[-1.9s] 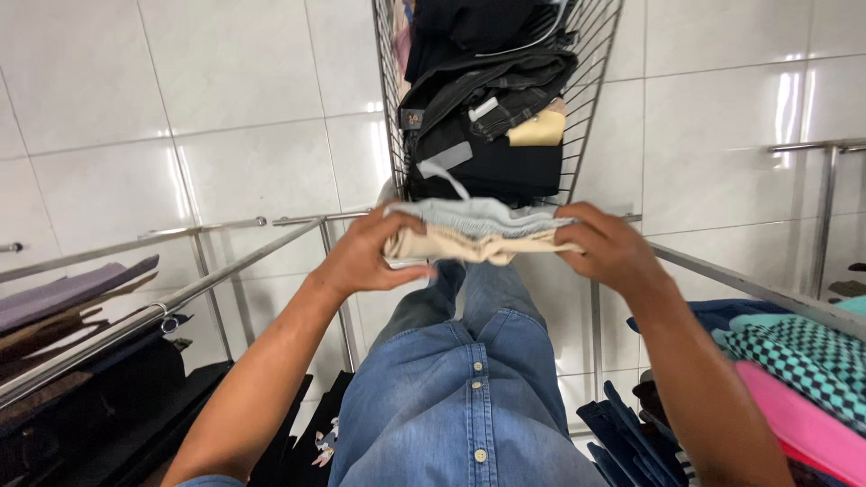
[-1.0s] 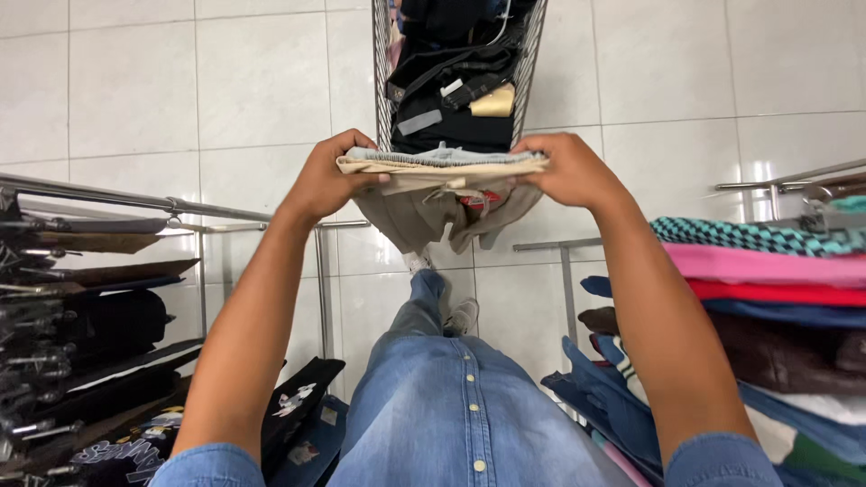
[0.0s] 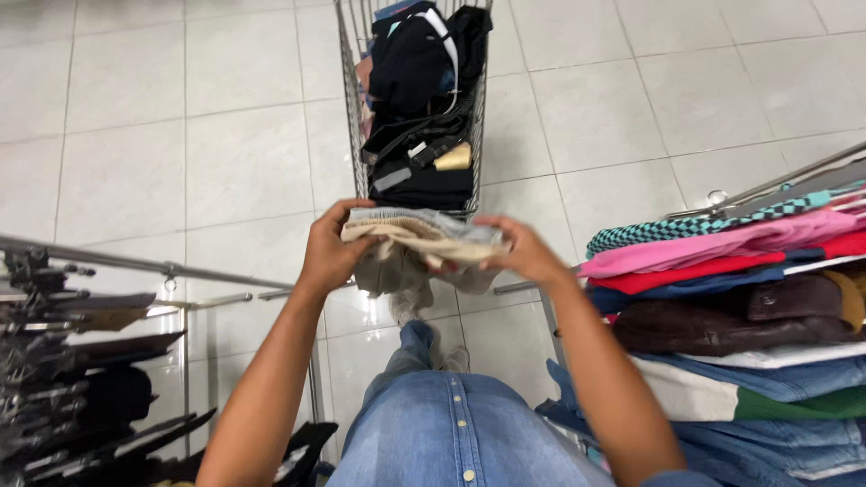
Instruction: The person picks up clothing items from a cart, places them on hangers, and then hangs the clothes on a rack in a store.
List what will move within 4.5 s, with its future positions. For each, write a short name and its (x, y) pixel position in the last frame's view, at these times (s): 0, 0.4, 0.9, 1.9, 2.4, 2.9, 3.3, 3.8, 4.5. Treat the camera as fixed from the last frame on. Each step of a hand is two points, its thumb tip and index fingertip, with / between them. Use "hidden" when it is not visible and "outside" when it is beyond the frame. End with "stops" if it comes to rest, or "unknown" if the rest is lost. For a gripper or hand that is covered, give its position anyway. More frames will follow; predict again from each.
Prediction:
beige and grey trousers bundle: (422, 250) (412, 264) (417, 282) (407, 172) (411, 183) (413, 202) stops
left hand: (386, 241)/(373, 204) (406, 251)/(399, 211) (364, 283)/(373, 259) (359, 117)/(363, 99) (371, 149)/(366, 120) (326, 251)/(320, 255) (349, 339)/(355, 340) outside outside
right hand: (472, 272)/(471, 221) (452, 284)/(456, 254) (480, 265)/(469, 252) (444, 110)/(446, 95) (444, 146)/(448, 121) (490, 250)/(493, 258) (466, 275)/(466, 279) (261, 463)/(248, 460) outside

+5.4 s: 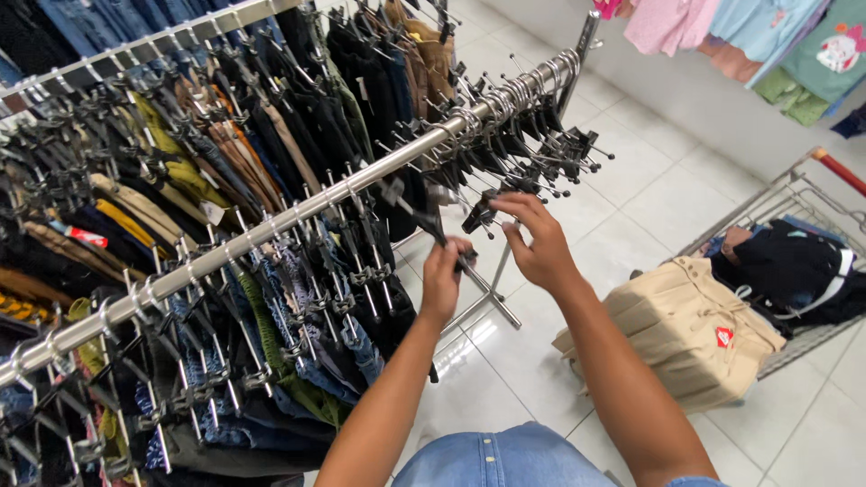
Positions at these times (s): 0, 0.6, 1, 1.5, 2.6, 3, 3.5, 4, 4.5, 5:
beige and grey trousers bundle: (663, 338) (663, 338) (663, 338) (663, 338) (663, 338) (663, 338) (676, 337) (645, 351) (672, 327) (670, 331)
black clip hanger: (428, 219) (580, 329) (692, 358) (737, 335) (735, 279) (734, 278) (768, 289) (768, 286) (766, 285) (771, 280)
left hand: (451, 241)/(462, 249) (597, 346)/(603, 336) (664, 320)/(672, 319) (710, 291)/(722, 295) (719, 266)/(718, 265) (722, 267)/(724, 266) (718, 265)/(723, 263) (684, 284)/(690, 279) (726, 270)/(731, 260) (730, 274)/(727, 264)
right hand: (506, 221)/(490, 202) (613, 365)/(619, 341) (715, 399)/(722, 383) (754, 371)/(761, 359) (733, 268)/(733, 259) (734, 271)/(730, 269) (760, 279)/(758, 279) (756, 277)/(756, 275) (752, 278)/(754, 276) (749, 263)/(751, 258)

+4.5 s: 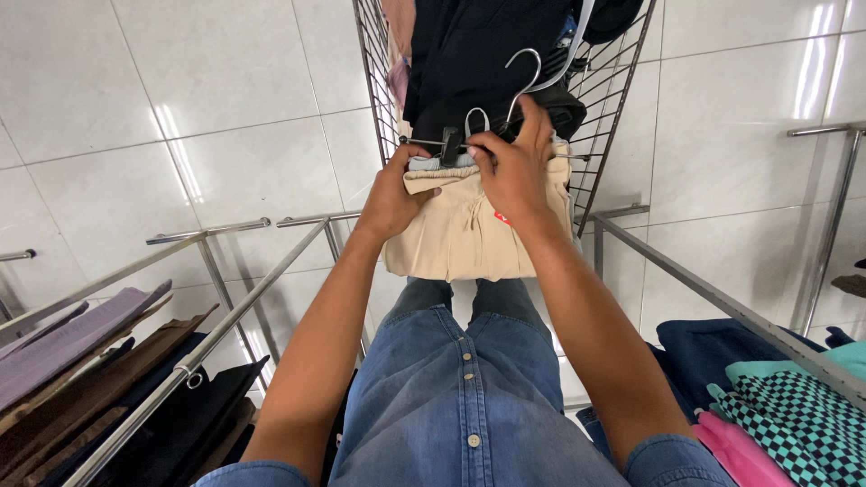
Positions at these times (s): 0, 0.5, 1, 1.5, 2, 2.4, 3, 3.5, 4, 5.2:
beige and grey trousers bundle: (467, 230) (469, 233) (467, 234) (465, 236) (467, 234) (470, 237) (467, 233) (464, 234) (481, 228) (484, 239)
black clip hanger: (498, 142) (495, 142) (498, 141) (494, 151) (498, 143) (496, 146) (483, 150) (473, 155) stops
left hand: (437, 191)/(428, 153) (447, 194)/(431, 152) (440, 187)/(434, 159) (439, 194)/(429, 161) (441, 176)/(426, 144) (436, 184)/(430, 165) (434, 182)/(422, 161) (436, 192)/(419, 160) (429, 175)/(407, 160) (534, 166)/(525, 150)
right hand: (474, 148)/(474, 143) (450, 139)/(445, 129) (458, 135)/(456, 133) (448, 192)/(454, 179) (444, 173)/(451, 165) (450, 152)/(442, 120) (436, 158)/(432, 134) (423, 160)/(419, 140) (538, 154)/(546, 130) (541, 195)/(549, 159)

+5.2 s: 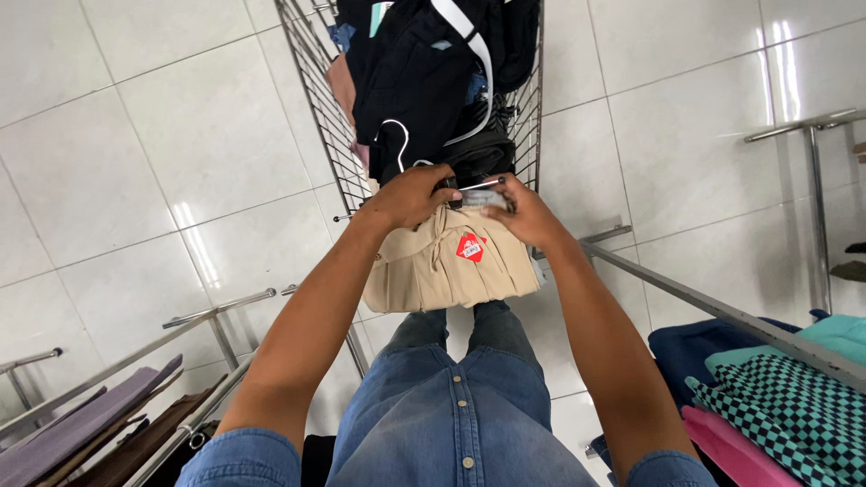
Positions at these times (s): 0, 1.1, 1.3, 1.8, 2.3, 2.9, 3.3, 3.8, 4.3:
left hand: (460, 190)/(456, 180) (474, 198)/(467, 185) (474, 201)/(467, 186) (474, 201)/(467, 188) (471, 197)/(466, 183) (474, 195)/(469, 183) (474, 192)/(469, 179) (473, 192)/(468, 187) (481, 191)/(476, 183)
right hand: (482, 217)/(483, 186) (488, 202)/(483, 196) (485, 202)/(485, 193) (482, 211)/(487, 200) (479, 227)/(481, 216) (485, 209)/(487, 198) (486, 205)/(489, 176) (486, 210)/(485, 196) (486, 211)/(487, 197)

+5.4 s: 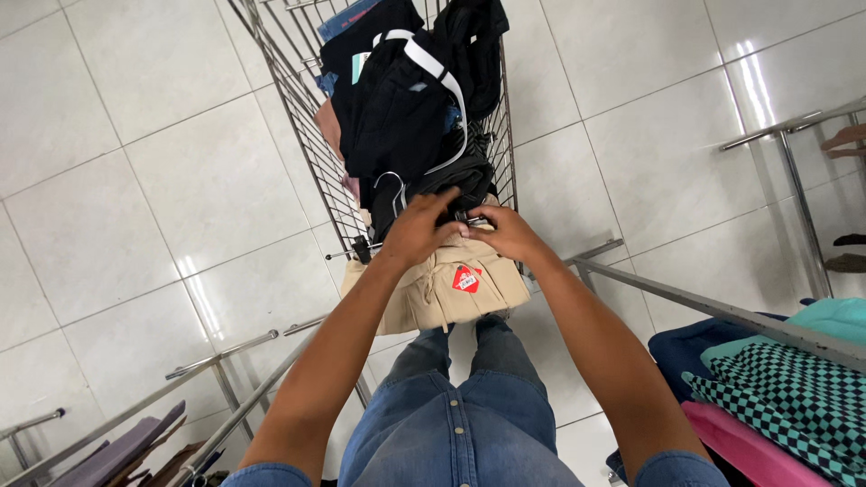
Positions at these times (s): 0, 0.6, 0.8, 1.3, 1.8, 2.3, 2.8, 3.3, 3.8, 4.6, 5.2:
beige and grey trousers bundle: (447, 287) (445, 307) (429, 373) outside outside outside outside outside outside outside outside
black clip hanger: (409, 230) (405, 286) (386, 377) outside outside outside outside outside outside outside hidden
left hand: (462, 226)/(458, 191) (381, 330)/(371, 307) (381, 429)/(355, 404) outside outside outside outside outside outside outside outside
right hand: (463, 233)/(468, 215) (470, 260)/(466, 244) (454, 329)/(443, 309) outside outside outside outside outside outside outside outside

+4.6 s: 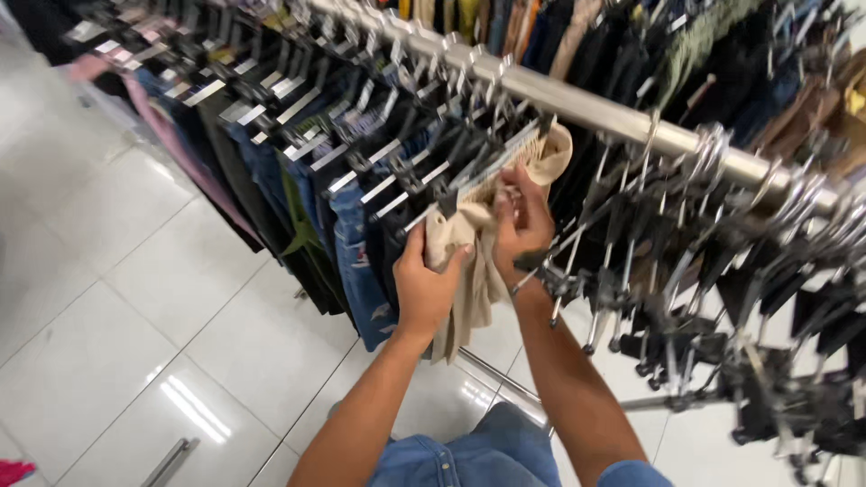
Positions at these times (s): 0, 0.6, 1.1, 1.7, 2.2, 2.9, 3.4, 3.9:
beige and grey trousers bundle: (476, 250) (467, 259) (466, 264) (455, 271) (446, 281) (448, 280) (451, 295) (452, 263)
left hand: (468, 246)/(426, 210) (408, 285)/(398, 283) (412, 314)/(396, 300) (384, 341)/(376, 329) (404, 355)/(405, 345) (401, 359)/(403, 354) (390, 367)/(369, 360) (478, 331)/(438, 320)
right hand: (503, 192)/(523, 166) (554, 222)/(559, 213) (533, 269)/(533, 255) (547, 264)/(571, 255) (449, 333)/(458, 300) (458, 350)/(451, 337) (478, 383)/(462, 361) (526, 294)/(530, 285)

